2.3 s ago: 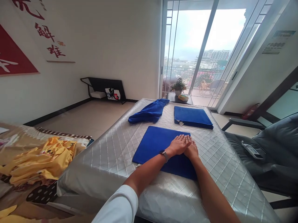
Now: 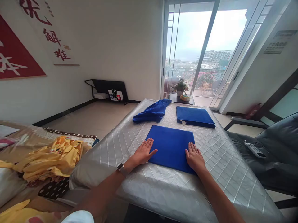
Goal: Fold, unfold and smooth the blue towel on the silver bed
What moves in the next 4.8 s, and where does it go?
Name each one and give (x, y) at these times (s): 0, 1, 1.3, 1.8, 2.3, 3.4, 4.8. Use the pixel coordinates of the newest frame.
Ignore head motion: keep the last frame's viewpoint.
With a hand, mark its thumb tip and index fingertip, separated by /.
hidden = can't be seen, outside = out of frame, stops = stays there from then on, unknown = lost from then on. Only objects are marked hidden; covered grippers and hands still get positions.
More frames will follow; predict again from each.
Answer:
left hand: (157, 150)/(154, 140) (193, 173)/(193, 156) (168, 160)/(167, 147) (157, 158)/(153, 144) (157, 159)/(153, 144) (173, 145)/(169, 137) (159, 139)/(154, 133)

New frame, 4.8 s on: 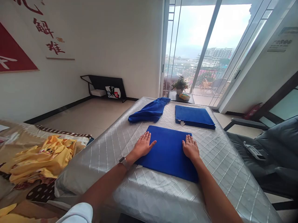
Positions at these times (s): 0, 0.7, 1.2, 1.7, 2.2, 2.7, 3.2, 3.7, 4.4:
left hand: (156, 142)/(151, 134) (178, 139)/(174, 133) (157, 132)/(152, 127) unknown

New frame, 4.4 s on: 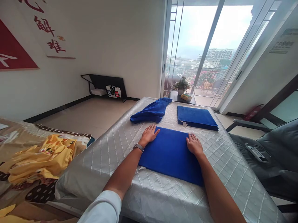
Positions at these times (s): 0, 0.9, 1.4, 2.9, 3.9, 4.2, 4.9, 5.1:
blue towel: (172, 152) (170, 152) (170, 152) (172, 149) (190, 136) (187, 171) (171, 154) (171, 155)
left hand: (159, 130)/(155, 126) (152, 127)/(153, 126) (152, 128)/(153, 125) (152, 118)/(151, 116) (131, 110)/(126, 106) (134, 113)/(129, 109) (153, 125)/(153, 124) (154, 126)/(154, 126)
right hand: (188, 138)/(189, 134) (194, 136)/(193, 132) (193, 136)/(194, 133) (204, 129)/(206, 127) (260, 140)/(264, 132) (267, 145)/(269, 134) (198, 134)/(194, 132) (196, 134)/(193, 133)

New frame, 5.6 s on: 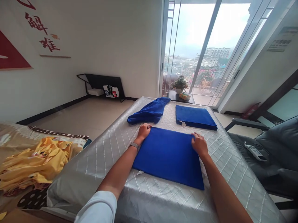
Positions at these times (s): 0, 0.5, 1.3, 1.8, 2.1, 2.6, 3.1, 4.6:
left hand: (149, 128)/(152, 127) (150, 128)/(153, 128) (180, 139)/(177, 132) (159, 132)/(155, 127) stops
right hand: (193, 138)/(191, 134) (186, 140)/(190, 135) (187, 140)/(189, 135) (187, 139)/(190, 135) (187, 140)/(190, 135) (187, 145)/(191, 139) stops

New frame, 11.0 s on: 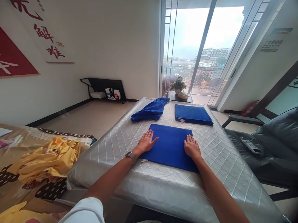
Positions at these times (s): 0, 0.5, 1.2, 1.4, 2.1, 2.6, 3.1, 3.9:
left hand: (158, 138)/(153, 131) (158, 138)/(152, 132) (187, 151)/(183, 142) (168, 146)/(164, 138) (156, 146)/(152, 137) (191, 167)/(190, 151) (155, 156)/(152, 144) (157, 159)/(151, 145)
right hand: (185, 141)/(188, 136) (185, 146)/(188, 140) (185, 149)/(188, 142) (185, 148)/(188, 141) (185, 157)/(189, 149) (186, 159)/(187, 151) (185, 158)/(189, 150) (187, 159)/(189, 150)

